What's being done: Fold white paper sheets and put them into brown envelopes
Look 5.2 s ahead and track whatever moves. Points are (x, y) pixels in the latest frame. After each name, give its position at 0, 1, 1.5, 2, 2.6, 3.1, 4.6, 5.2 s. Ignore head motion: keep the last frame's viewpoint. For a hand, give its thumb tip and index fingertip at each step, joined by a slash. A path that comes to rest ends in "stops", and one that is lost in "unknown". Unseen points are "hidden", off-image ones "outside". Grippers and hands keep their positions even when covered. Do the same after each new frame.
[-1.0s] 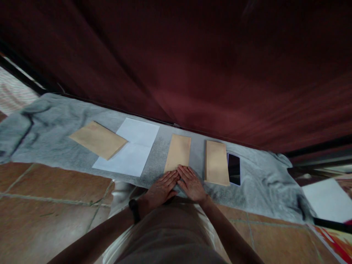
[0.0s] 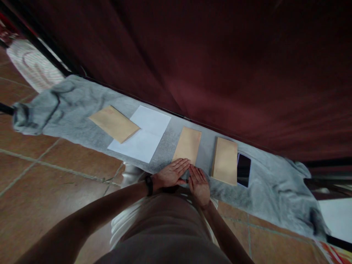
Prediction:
brown envelope: (187, 147) (187, 147) (187, 147) (189, 147) (190, 146) (187, 145) (188, 147) (189, 140)
left hand: (187, 185)/(190, 166) (179, 184)/(185, 168) (176, 180)/(179, 164) (177, 168)/(180, 161) (176, 158)/(171, 149) unknown
right hand: (190, 178)/(188, 167) (187, 178)/(185, 167) (192, 179)/(190, 168) (194, 166)/(193, 164) (192, 165)/(192, 165) (194, 165)/(192, 164) (203, 163)/(199, 165) (196, 166)/(196, 154)

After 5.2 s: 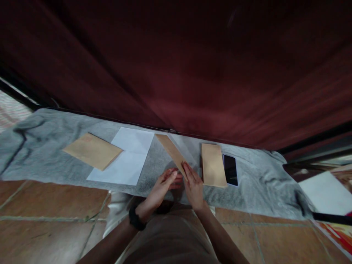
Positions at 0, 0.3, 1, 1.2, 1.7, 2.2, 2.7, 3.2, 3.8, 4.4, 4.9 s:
brown envelope: (172, 153) (178, 159) (174, 162) (175, 163) (175, 161) (175, 162) (175, 162) (175, 162) (181, 157) (177, 158) (176, 161)
left hand: (177, 172)/(178, 172) (182, 181)/(183, 175) (172, 180)/(171, 175) (170, 178)/(168, 172) (184, 170)/(185, 159) (187, 162)/(187, 152) (185, 187)/(188, 172) (182, 202)/(187, 183) (178, 195)/(185, 178) (173, 177)/(172, 174) (168, 180)/(165, 171)
right hand: (185, 177)/(182, 165) (181, 183)/(174, 172) (185, 176)/(183, 174) (184, 178)/(183, 176) (184, 181)/(183, 173) (186, 181)/(187, 172) (186, 180)/(186, 172) (187, 181)/(187, 177) (189, 179)/(190, 180) (187, 177)/(187, 178) (187, 179)/(184, 170)

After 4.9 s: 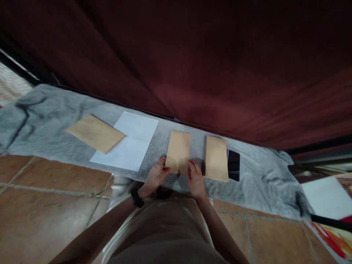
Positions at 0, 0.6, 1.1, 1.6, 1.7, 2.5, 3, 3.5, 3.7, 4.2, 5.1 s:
left hand: (169, 169)/(167, 161) (187, 155)/(189, 145) (189, 150)/(191, 142) (181, 171)/(186, 162) (181, 176)/(185, 165) (180, 190)/(184, 176) (181, 189)/(184, 175) (178, 173)/(183, 163) (178, 164)/(182, 157) (174, 164)/(172, 168) (179, 191)/(177, 169)
right hand: (188, 170)/(186, 161) (184, 174)/(180, 164) (187, 174)/(181, 166) (188, 175)/(181, 170) (188, 174)/(181, 170) (186, 151)/(186, 143) (185, 171)/(182, 161) (189, 166)/(185, 165) (191, 163)/(185, 162) (188, 169)/(185, 162) (176, 184)/(176, 173)

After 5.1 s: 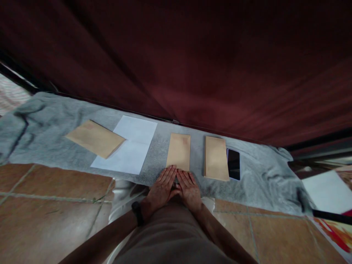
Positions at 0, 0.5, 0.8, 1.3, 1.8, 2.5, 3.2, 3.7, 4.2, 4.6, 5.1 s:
brown envelope: (179, 153) (179, 153) (179, 153) (179, 153) (179, 153) (179, 153) (209, 150) (214, 155) (218, 156) stops
left hand: (181, 192)/(178, 171) (175, 189)/(172, 170) (180, 188)/(181, 171) (181, 192)/(181, 171) (181, 193)/(182, 172) (169, 171)/(169, 155) (204, 169)/(200, 163) (207, 171)/(207, 163) stops
right hand: (178, 185)/(176, 174) (186, 185)/(184, 172) (185, 184)/(183, 172) (187, 185)/(185, 173) (183, 187)/(180, 175) (183, 180)/(180, 170) (217, 165)/(210, 160) (215, 172)/(212, 174) (219, 174)/(211, 178) (218, 175)/(212, 178) (217, 177)/(213, 179)

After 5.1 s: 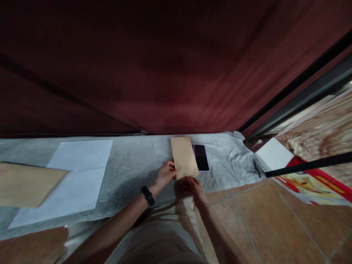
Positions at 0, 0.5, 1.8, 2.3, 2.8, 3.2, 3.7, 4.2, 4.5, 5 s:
brown envelope: (22, 185) (22, 185) hidden hidden (12, 176) (122, 163) (140, 168) (140, 164) stops
right hand: (186, 177)/(184, 180) (185, 177)/(183, 181) (153, 190)/(150, 191) (153, 190)/(149, 190) (152, 190)/(149, 191) (156, 183)/(153, 183) (158, 182)/(154, 179) (153, 176)/(148, 167) (152, 180)/(147, 170) (152, 177)/(151, 167)

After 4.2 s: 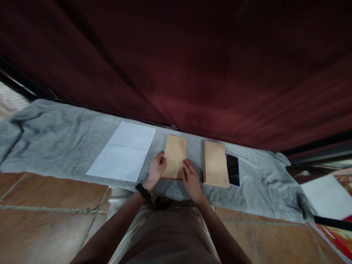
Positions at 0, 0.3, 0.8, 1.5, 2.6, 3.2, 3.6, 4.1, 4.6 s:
brown envelope: (174, 156) (175, 157) (176, 158) hidden (91, 139) stops
white paper sheet: (124, 150) (124, 150) (124, 150) (124, 150) (170, 163) stops
left hand: (164, 160)/(166, 157) (165, 161)/(166, 153) (170, 167)/(167, 153) unknown
right hand: (185, 171)/(182, 162) (182, 174)/(180, 164) (183, 172)/(183, 162) (145, 157)/(146, 158) (187, 169)/(185, 170) (187, 170)/(186, 161) (179, 172)/(181, 162) (175, 168)/(178, 157) (179, 170)/(180, 160)

